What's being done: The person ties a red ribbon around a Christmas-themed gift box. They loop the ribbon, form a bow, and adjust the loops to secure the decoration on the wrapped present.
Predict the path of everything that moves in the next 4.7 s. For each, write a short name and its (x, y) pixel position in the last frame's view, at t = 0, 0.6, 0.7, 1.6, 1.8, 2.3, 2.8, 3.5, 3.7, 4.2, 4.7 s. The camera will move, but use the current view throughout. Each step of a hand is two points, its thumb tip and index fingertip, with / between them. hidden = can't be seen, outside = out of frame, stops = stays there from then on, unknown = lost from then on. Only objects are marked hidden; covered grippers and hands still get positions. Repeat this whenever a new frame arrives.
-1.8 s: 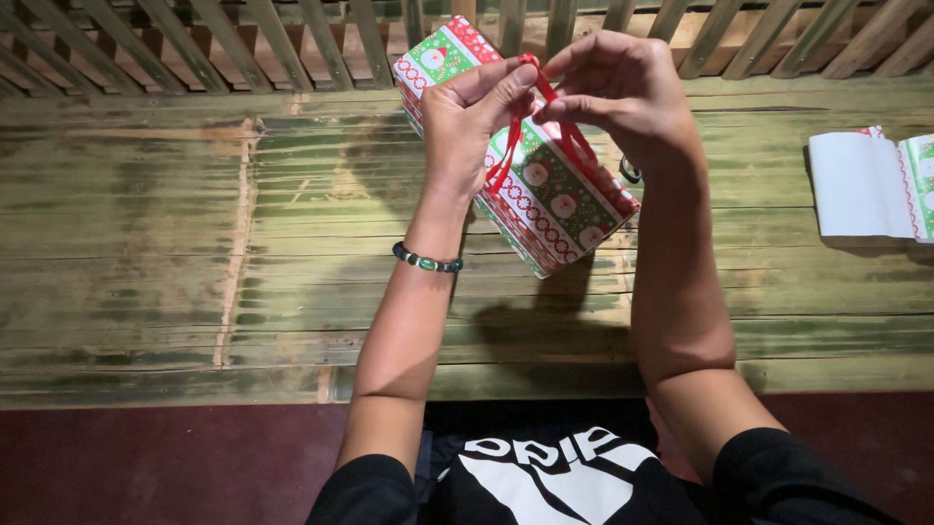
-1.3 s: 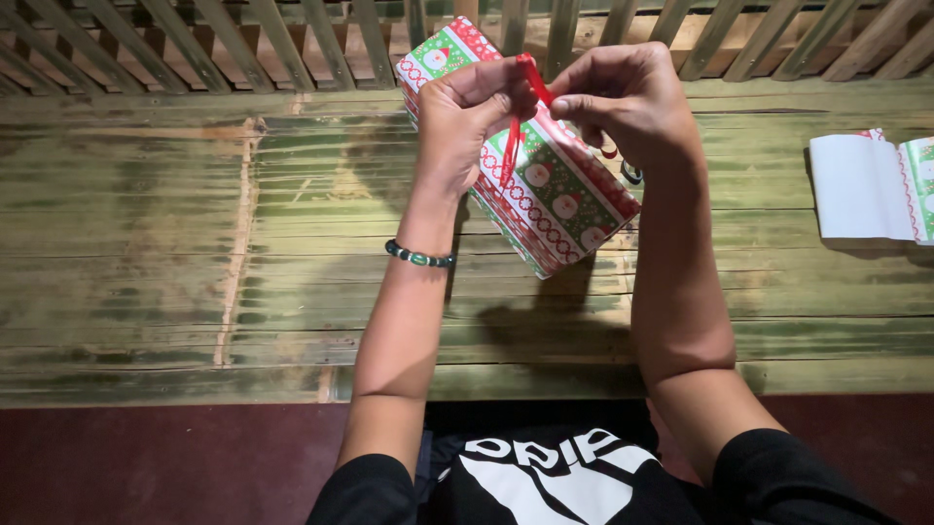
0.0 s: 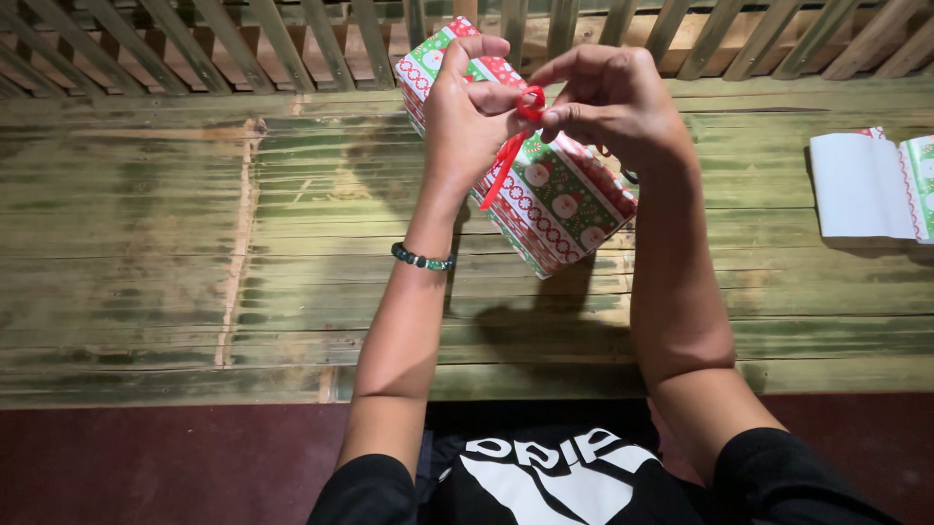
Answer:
red ribbon bow: (531, 111) (539, 101) (534, 110) (540, 98) (538, 96) (535, 107) (538, 90) (542, 77) (546, 76) (541, 77) (556, 88)
left hand: (542, 106)/(502, 49) (536, 111)/(504, 48) (537, 110)/(499, 49) (532, 100)/(503, 46) (528, 104)/(500, 47) (529, 104)/(485, 32) (529, 98)/(486, 25) (542, 89)/(528, 39) (538, 86)/(533, 52) (534, 91)/(520, 59) (521, 87)/(510, 51)
right hand: (545, 118)/(535, 82) (552, 94)/(552, 50) (549, 114)/(546, 44) (548, 91)/(554, 60) (549, 94)/(560, 63) (543, 106)/(549, 90) (551, 88)/(556, 83) (549, 77)/(555, 77) (552, 76)/(554, 77) (549, 76)/(553, 68) (561, 84)/(569, 60)

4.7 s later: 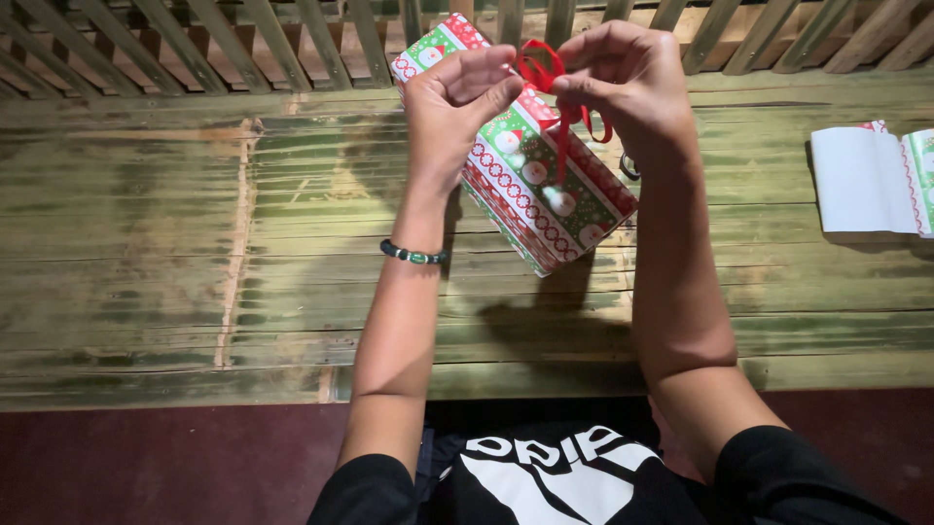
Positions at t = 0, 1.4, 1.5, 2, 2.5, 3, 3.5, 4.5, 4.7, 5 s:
red ribbon bow: (555, 85) (535, 87) (533, 90) (520, 95) (537, 142) stops
left hand: (519, 83)/(508, 47) (529, 88)/(533, 73) (525, 86)/(528, 78) (517, 94)/(509, 99) (523, 143)/(519, 131) (526, 146)/(515, 138) stops
right hand: (559, 80)/(567, 56) (541, 86)/(547, 39) (538, 92)/(541, 41) (574, 60)/(566, 40) (556, 95)/(546, 70) (566, 123)/(564, 93) (574, 139)/(570, 113) (547, 142)/(540, 62) (546, 136)/(542, 66) (546, 137)/(546, 69)

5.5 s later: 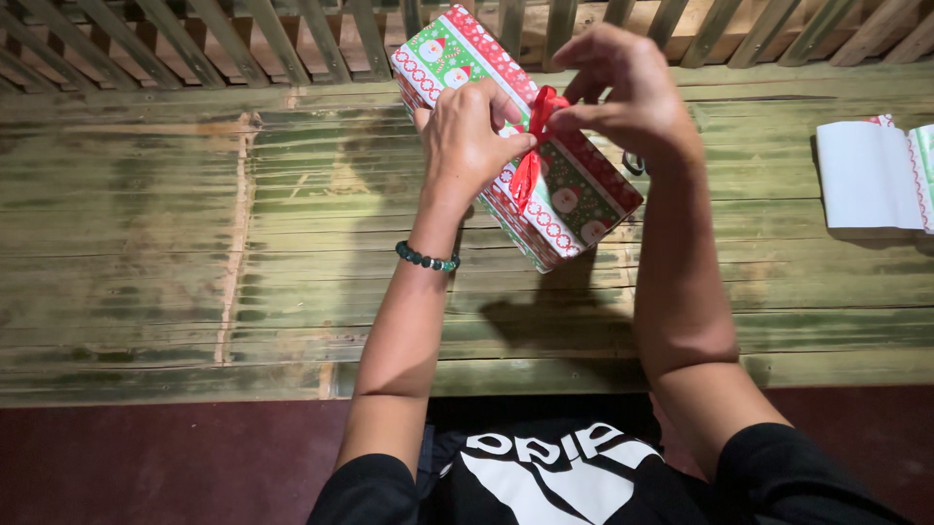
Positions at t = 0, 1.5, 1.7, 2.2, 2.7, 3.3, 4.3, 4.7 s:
red ribbon bow: (536, 137) (536, 136) (533, 141) (533, 141) (535, 137) (546, 114) (436, 130) (428, 132)
left hand: (531, 140)/(509, 121) (530, 144)/(534, 67) (531, 139)/(516, 45) (532, 138)/(517, 47) (522, 140)/(522, 47) (546, 127)/(524, 36) (432, 131)/(413, 81) (422, 134)/(405, 86)
right hand: (559, 124)/(558, 64) (551, 126)/(560, 79) (542, 141)/(547, 97) (543, 140)/(541, 120) (546, 132)/(548, 87) (553, 105)/(580, 43) (549, 94)/(539, 110) (520, 149)/(524, 92)

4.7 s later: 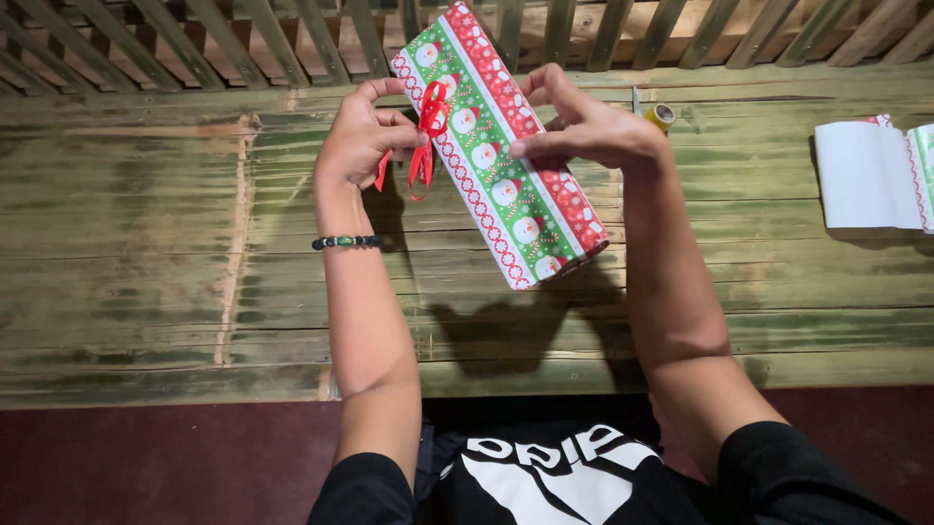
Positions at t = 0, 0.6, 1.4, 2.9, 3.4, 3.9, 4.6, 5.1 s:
red ribbon bow: (426, 134) (354, 108) (378, 92) (547, 134) stops
Christmas-wrapped gift box: (499, 146) (499, 115) (505, 131) (498, 141) stops
left hand: (419, 136)/(403, 89) (350, 116)/(319, 68) (375, 93)/(339, 56) (539, 132)/(547, 69) (492, 111)/(519, 100) (494, 123)/(510, 107) (475, 104)/(513, 102) (504, 142)/(534, 126)
right hand: (517, 151)/(521, 95) (510, 168)/(527, 55) (620, 178)/(598, 81) (559, 129)/(562, 66) (557, 132)/(557, 75) (555, 133)/(546, 88) (556, 126)/(553, 83) (555, 124)/(546, 85)

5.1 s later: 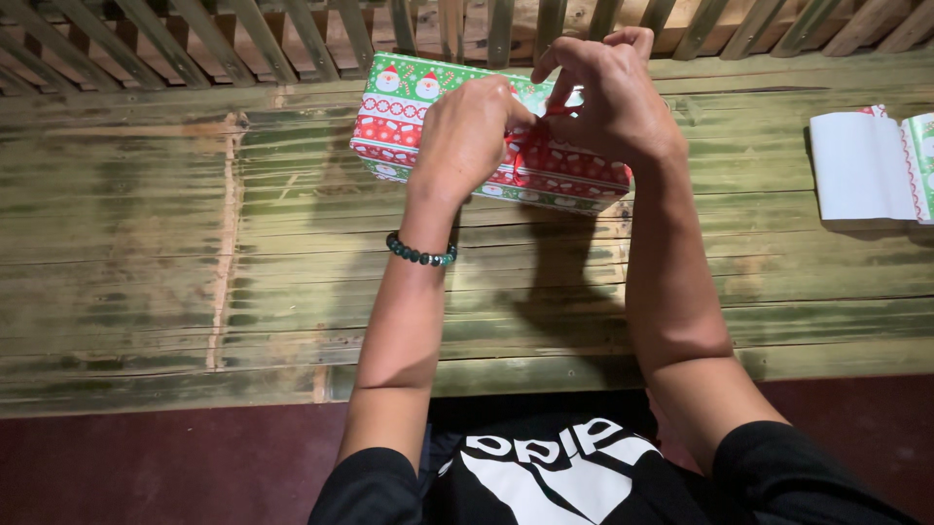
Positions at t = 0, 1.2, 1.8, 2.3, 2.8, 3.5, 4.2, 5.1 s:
left hand: (498, 136)/(528, 119) (502, 132)/(531, 127) (516, 123)/(529, 125) (517, 124)/(531, 128) (498, 125)/(528, 117) (524, 134)/(538, 128) (528, 112)/(527, 103) (525, 122)/(535, 115)
right hand: (549, 118)/(540, 78) (582, 115)/(579, 90) (595, 117)/(595, 97) (561, 134)/(548, 113) (561, 121)/(560, 112) (562, 133)/(558, 115) (590, 101)/(594, 77) (578, 92)/(573, 79)

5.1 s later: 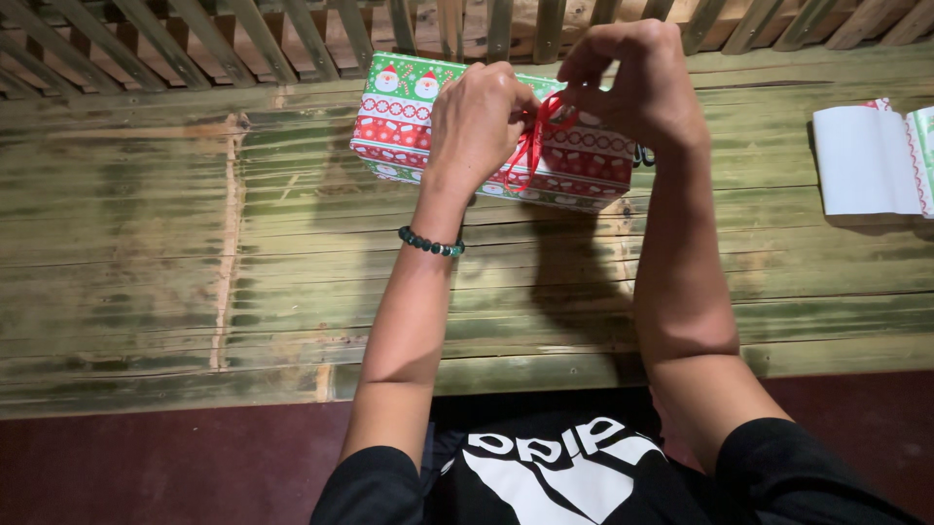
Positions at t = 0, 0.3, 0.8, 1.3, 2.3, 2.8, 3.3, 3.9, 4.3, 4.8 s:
left hand: (523, 116)/(533, 109) (516, 116)/(531, 111) (510, 118)/(531, 110) (545, 127)/(540, 109) (544, 127)/(538, 118) (553, 128)/(544, 117) (551, 127)/(542, 117) (549, 122)/(538, 120) (541, 117)/(536, 113) (535, 136)/(543, 115)
right hand: (577, 86)/(572, 72) (553, 93)/(548, 74) (547, 90)/(546, 76) (562, 78)/(556, 66) (564, 119)/(563, 102) (562, 122)/(569, 95) (569, 87)/(572, 72) (589, 119)/(586, 92) (570, 127)/(560, 99) (557, 125)/(573, 80)

